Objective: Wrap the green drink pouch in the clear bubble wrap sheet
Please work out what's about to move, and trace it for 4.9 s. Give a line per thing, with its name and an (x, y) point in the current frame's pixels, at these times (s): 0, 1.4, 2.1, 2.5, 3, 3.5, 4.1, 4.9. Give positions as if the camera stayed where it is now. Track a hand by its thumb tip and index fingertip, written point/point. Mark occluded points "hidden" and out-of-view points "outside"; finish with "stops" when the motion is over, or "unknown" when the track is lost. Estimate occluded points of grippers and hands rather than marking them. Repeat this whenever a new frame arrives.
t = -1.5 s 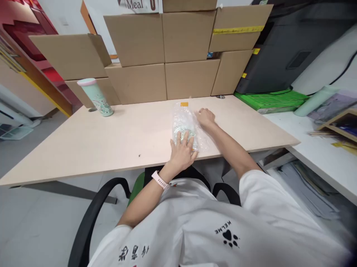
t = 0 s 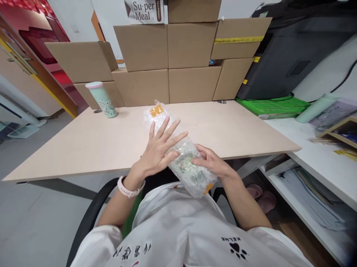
green drink pouch: (194, 169) (179, 145) (177, 143) (179, 141) (175, 148) (180, 146) (185, 145) (169, 141)
clear bubble wrap sheet: (181, 151) (179, 144) (177, 143) (179, 141) (179, 124) (186, 136) (199, 135) (198, 139)
left hand: (180, 154)/(188, 134) (186, 145)/(181, 132) (175, 145)/(169, 136) (175, 145)/(169, 136) (177, 141)/(171, 133) (175, 147)/(172, 139) (202, 165)/(203, 151) (155, 163)/(146, 151)
right hand: (192, 160)/(186, 148) (182, 141)/(176, 132) (184, 141)/(186, 135) (184, 139)/(188, 128) (185, 121)/(181, 121) (191, 138)/(192, 142) (194, 139)/(190, 139) (175, 135)/(177, 133)

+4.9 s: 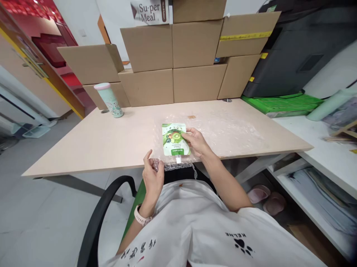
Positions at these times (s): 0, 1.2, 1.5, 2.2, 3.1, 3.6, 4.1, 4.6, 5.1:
green drink pouch: (175, 139) (172, 149) (172, 148) (172, 147) (193, 141) (195, 142) (197, 144) (204, 140) (196, 143)
clear bubble wrap sheet: (204, 138) (205, 138) (207, 138) (208, 137) (215, 136) (216, 134) (206, 135) (205, 134) (202, 135)
left hand: (161, 161)/(153, 149) (162, 158)/(159, 153) (168, 162)/(166, 154) (160, 157)/(162, 151) (217, 138)/(209, 147) (192, 141)/(194, 133) (196, 155)/(184, 137) (213, 165)/(216, 145) (203, 159)/(207, 151)
right hand: (181, 134)/(183, 132) (175, 174)/(168, 152) (172, 165)/(166, 152) (174, 159)/(167, 151) (212, 147)/(214, 152) (203, 157)/(202, 153) (204, 152)/(205, 147) (217, 147)/(221, 144) (202, 168)/(203, 151)

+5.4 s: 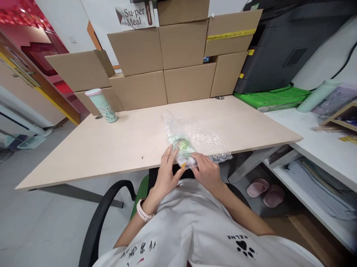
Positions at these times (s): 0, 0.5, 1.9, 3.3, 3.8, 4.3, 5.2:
green drink pouch: (182, 147) (204, 144) (204, 158) (178, 139) (179, 143) (179, 141) (166, 140)
clear bubble wrap sheet: (194, 139) (203, 138) (199, 149) (178, 141) (179, 143) (180, 142) (175, 131)
left hand: (186, 165)/(183, 145) (213, 156)/(211, 140) (207, 134)/(205, 129) (183, 137)/(181, 127) (184, 139)/(183, 130) (170, 135)/(166, 132) (175, 145)/(170, 136)
right hand: (191, 161)/(188, 157) (213, 149)/(215, 165) (207, 157)/(203, 156) (180, 142)/(178, 134) (179, 145)/(178, 135) (189, 132)/(186, 132) (192, 141)/(185, 139)

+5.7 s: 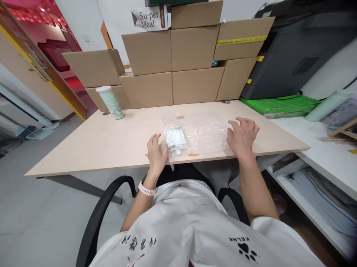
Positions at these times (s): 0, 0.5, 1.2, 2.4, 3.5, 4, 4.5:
green drink pouch: (176, 139) (175, 138) (175, 145) (175, 145) (175, 146) (186, 148) (198, 143)
clear bubble wrap sheet: (200, 136) (203, 134) (210, 136) (211, 136) (210, 136) (217, 134) (224, 134)
left hand: (166, 143)/(162, 135) (170, 145)/(166, 137) (169, 157)/(167, 153) (160, 150)/(160, 142) (159, 153)/(158, 144) (183, 146)/(181, 133) (219, 153)/(224, 147)
right hand: (228, 126)/(224, 122) (181, 136)/(177, 138) (185, 153)/(182, 150) (176, 161)/(173, 158) (179, 164)/(181, 158) (183, 161)/(186, 146) (217, 162)/(214, 163)

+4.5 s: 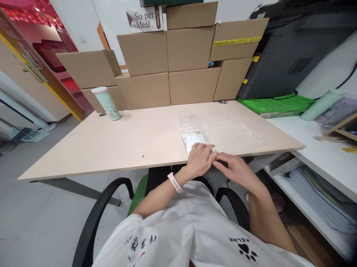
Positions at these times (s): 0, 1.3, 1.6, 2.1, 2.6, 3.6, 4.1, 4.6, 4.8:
green drink pouch: (195, 144) (171, 147) (171, 145) (186, 141) (175, 142) (187, 142) (193, 146) (200, 144) (201, 145)
clear bubble wrap sheet: (220, 134) (199, 138) (201, 138) (206, 135) (203, 137) (200, 133) (195, 138) (199, 138) (200, 138)
left hand: (216, 153)/(220, 148) (161, 164)/(157, 153) (162, 157)/(158, 149) (194, 153)/(188, 137) (179, 154)/(171, 138) (187, 151)/(181, 135) (199, 161)/(193, 137) (211, 161)/(213, 142) (204, 160)/(216, 145)
right hand: (214, 162)/(211, 163) (182, 153)/(178, 156) (183, 153)/(179, 152) (188, 150)/(188, 152) (188, 139)/(182, 137) (198, 148)/(191, 145) (196, 155)/(190, 151) (215, 152)/(207, 149) (222, 149)/(216, 148)

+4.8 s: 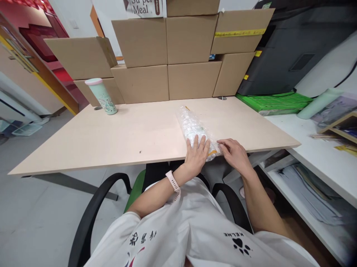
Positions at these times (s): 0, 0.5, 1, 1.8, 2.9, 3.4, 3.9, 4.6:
green drink pouch: (199, 141) (193, 151) (194, 155) (200, 175) (179, 143) (179, 139) (178, 130) (181, 142)
clear bubble wrap sheet: (198, 134) (196, 142) (194, 143) (200, 176) (180, 144) (180, 141) (181, 127) (197, 121)
left hand: (201, 156)/(214, 141) (183, 168)/(204, 155) (183, 174)/(203, 166) (187, 205)/(188, 162) (183, 141)/(180, 126) (160, 135)/(160, 131) (172, 139)/(170, 130) (167, 136)/(163, 128)
right hand: (220, 145)/(214, 144) (212, 166)/(211, 168) (197, 158)/(188, 162) (197, 190)/(193, 181) (180, 136)/(174, 127) (205, 125)/(198, 123) (188, 125)/(180, 117) (226, 100)/(227, 92)

